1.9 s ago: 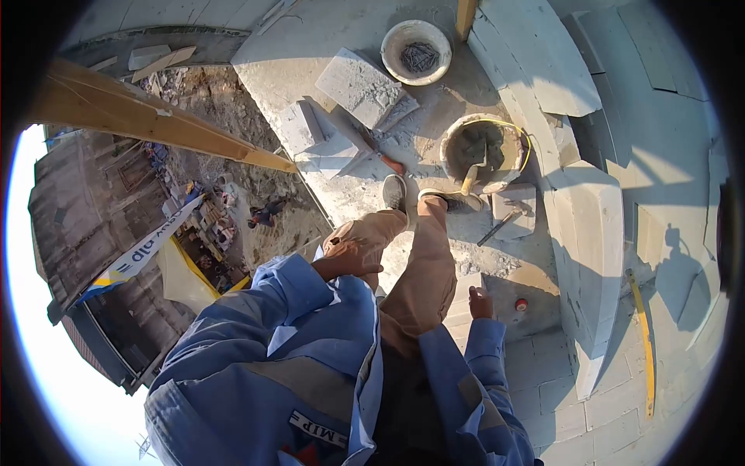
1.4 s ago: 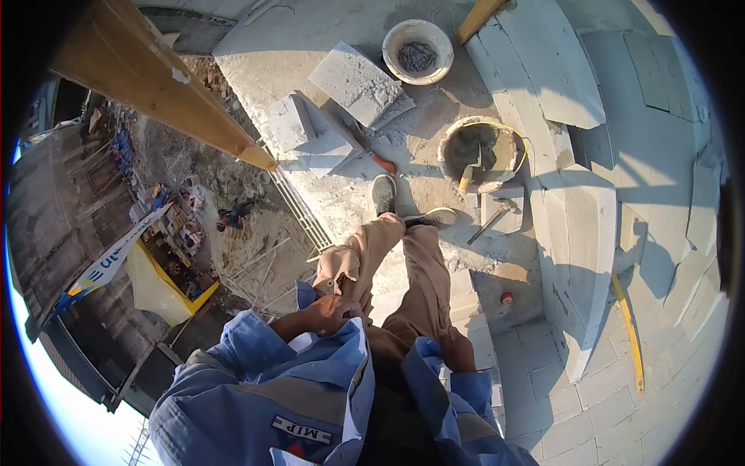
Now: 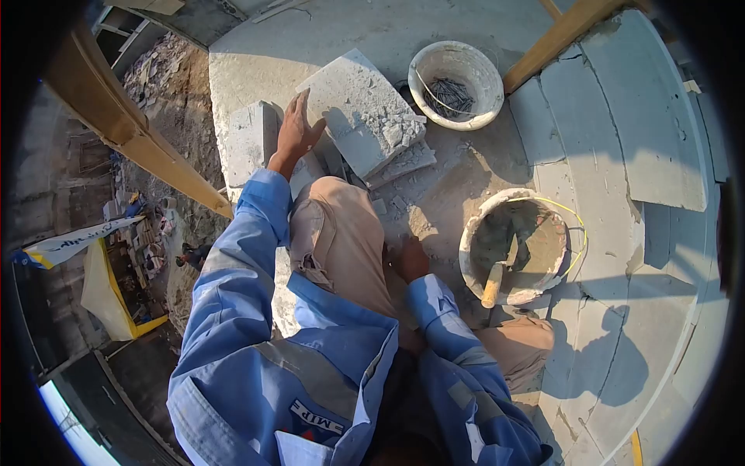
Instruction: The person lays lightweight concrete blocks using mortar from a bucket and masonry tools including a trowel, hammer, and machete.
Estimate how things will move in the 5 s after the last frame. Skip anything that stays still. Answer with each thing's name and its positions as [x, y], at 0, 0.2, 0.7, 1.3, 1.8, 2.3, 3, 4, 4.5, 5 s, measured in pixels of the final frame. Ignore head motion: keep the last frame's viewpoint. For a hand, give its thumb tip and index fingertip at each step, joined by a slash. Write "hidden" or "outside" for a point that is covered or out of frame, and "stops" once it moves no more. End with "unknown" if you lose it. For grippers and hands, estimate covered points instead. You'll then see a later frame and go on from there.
machete with a red-brown handle: hidden hidden [413, 285] [516, 241] [564, 236] [582, 253] [540, 127] [355, 134] [343, 140] [347, 145]
flat rectangular concrete block: [361, 112] [363, 112] [358, 112] [377, 118] stops
left hand: [326, 122]/[305, 88] [331, 96]/[301, 78] [336, 95]/[308, 80] [336, 123]/[308, 127] [336, 138]/[310, 133] [309, 141]/[298, 145] [283, 262]/[279, 280] [289, 292]/[276, 327] [294, 290]/[279, 325] [295, 290]/[278, 325]
right hand: [390, 248]/[401, 241] [370, 245]/[379, 232] [431, 320]/[446, 304] [483, 308]/[484, 311] [528, 301]/[529, 305] [548, 294]/[549, 304] [549, 204]/[559, 221] [404, 147]/[426, 158] [390, 155]/[406, 161] [400, 167]/[414, 176]

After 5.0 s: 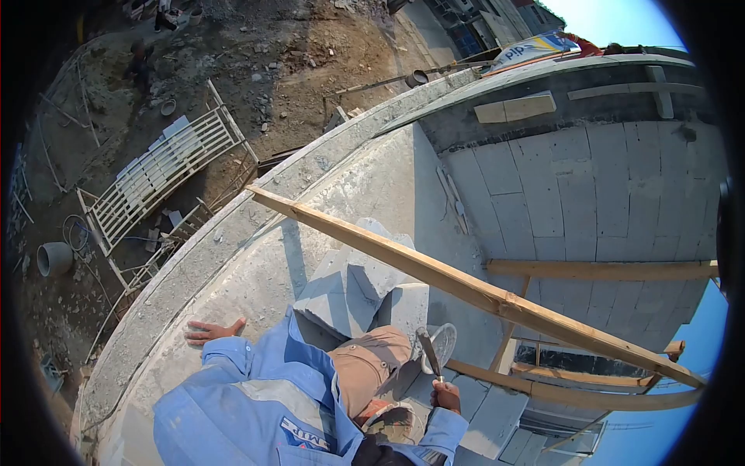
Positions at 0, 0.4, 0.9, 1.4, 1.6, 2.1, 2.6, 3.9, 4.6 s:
machete with a red-brown handle: [432, 355] [432, 373] [456, 426] [465, 465] outside outside outside [419, 413] [376, 406]
left hand: [242, 325]/[187, 323] [234, 324]/[185, 322] [262, 319]/[233, 293] [321, 333]/[314, 301] [320, 337]/[311, 307] [318, 339]/[307, 314] [317, 340]/[305, 319] [397, 312]/[387, 301] [425, 302]/[409, 294]
right hand: [434, 382]/[434, 389] [424, 401]/[422, 409] [440, 449]/[437, 452] outside outside outside outside [403, 442]/[392, 442] [362, 435]/[354, 440]

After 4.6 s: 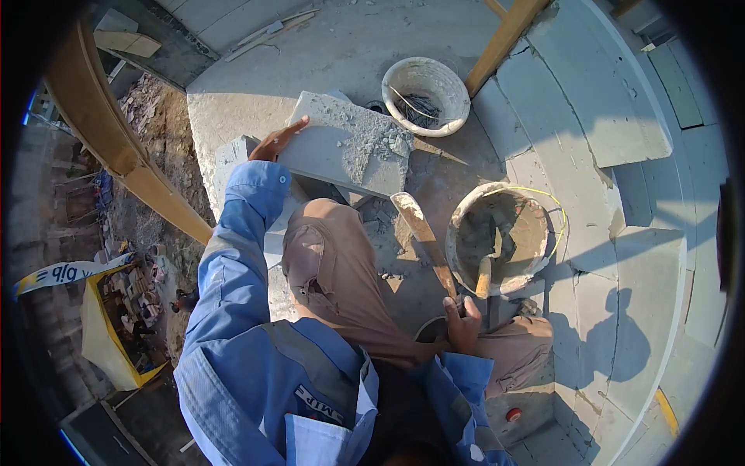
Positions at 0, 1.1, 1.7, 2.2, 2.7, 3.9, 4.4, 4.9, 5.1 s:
machete with a red-brown handle: [431, 247] [424, 248] [354, 269] [314, 250] [357, 230] [321, 209] [245, 248] [297, 217] [309, 215]
flat rectangular concrete block: [346, 144] [295, 241] [303, 236] [300, 242] [313, 248] [323, 256] [300, 267] [303, 241] [298, 244]
left hand: [307, 122]/[306, 134] [264, 268]/[247, 272] [243, 264]/[255, 261] [232, 269]/[247, 266] [257, 292]/[272, 285] [282, 282]/[302, 282] [271, 309]/[295, 289] [277, 281]/[304, 261] [272, 284]/[298, 265]
right hand: [446, 300]/[452, 309] [450, 298]/[446, 307] [391, 317]/[401, 320] [355, 279]/[384, 283] [342, 275]/[358, 283] [337, 257]/[352, 257] [289, 270]/[304, 252] [340, 243]/[354, 231] [351, 230]/[369, 219]

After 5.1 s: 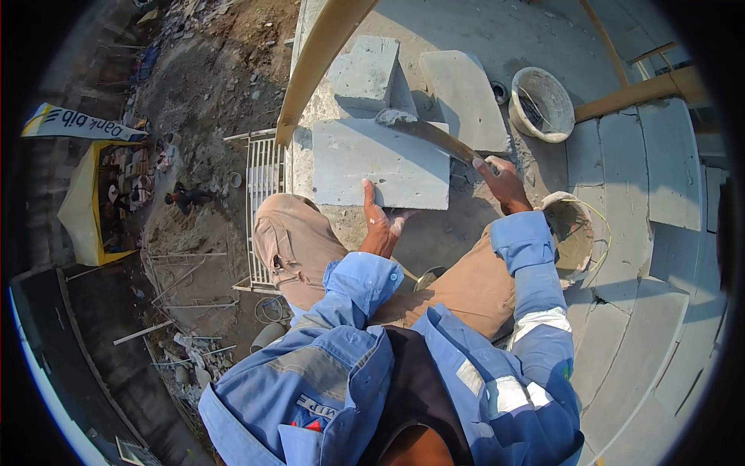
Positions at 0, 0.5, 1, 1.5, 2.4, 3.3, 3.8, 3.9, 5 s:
machete with a red-brown handle: [433, 135] [414, 140] [408, 143] [410, 143] [410, 142] [408, 142] [472, 156] [473, 154] [471, 146]
flat rectangular concrete block: [381, 163] [355, 161] [355, 160] [355, 161] hidden [354, 162] [357, 161] [354, 161] [365, 154]
left hand: [364, 180]/[386, 177] [345, 180]/[360, 182] stops
right hand: [473, 165]/[481, 166] [456, 153]/[470, 168] [448, 153]/[465, 169] [450, 151]/[472, 165] [449, 152]/[471, 166] [452, 154]/[475, 156] [498, 200]/[510, 211] [507, 206]/[509, 222] [493, 205]/[496, 220]

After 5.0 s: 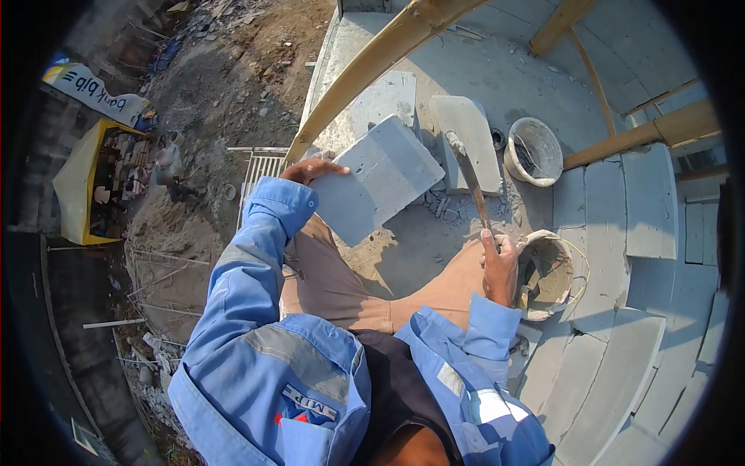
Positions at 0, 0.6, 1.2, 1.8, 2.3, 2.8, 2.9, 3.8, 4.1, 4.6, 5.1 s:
machete with a red-brown handle: [470, 181] [437, 192] [387, 184] [388, 174] [387, 176] [389, 177] [391, 172] [389, 175] [393, 171] [390, 178] [387, 180]
left hand: [346, 174]/[341, 165] [361, 147]/[346, 147] [337, 169]/[337, 178] [336, 166]/[335, 169] [336, 165]/[332, 166] [338, 165]/[336, 168] [338, 165]/[336, 169] [336, 165]/[332, 168] [335, 165]/[336, 169] [337, 165]/[339, 169] [329, 160]/[336, 164]
right hand: [485, 232]/[486, 247] [438, 235]/[444, 245] [393, 237]/[403, 246] [391, 223]/[401, 229] stops

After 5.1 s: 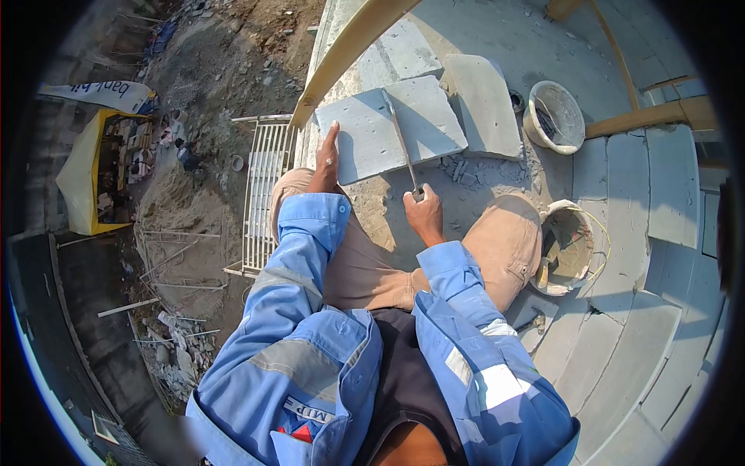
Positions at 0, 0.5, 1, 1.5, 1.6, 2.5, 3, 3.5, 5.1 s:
machete with a red-brown handle: [400, 141] [403, 133] [408, 129] [404, 128] [399, 134] [398, 130] [403, 124] [398, 131] [398, 130]
left hand: [336, 121]/[344, 125] [320, 121]/[338, 124] [303, 125]/[335, 124] [309, 122]/[335, 123] stops
right hand: [409, 189]/[417, 196] [408, 190]/[415, 194] [407, 187]/[414, 191] [405, 185]/[412, 191] [405, 184]/[413, 191] [404, 184]/[413, 188] [405, 183]/[413, 188] [403, 181]/[413, 189] [414, 171]/[408, 190]

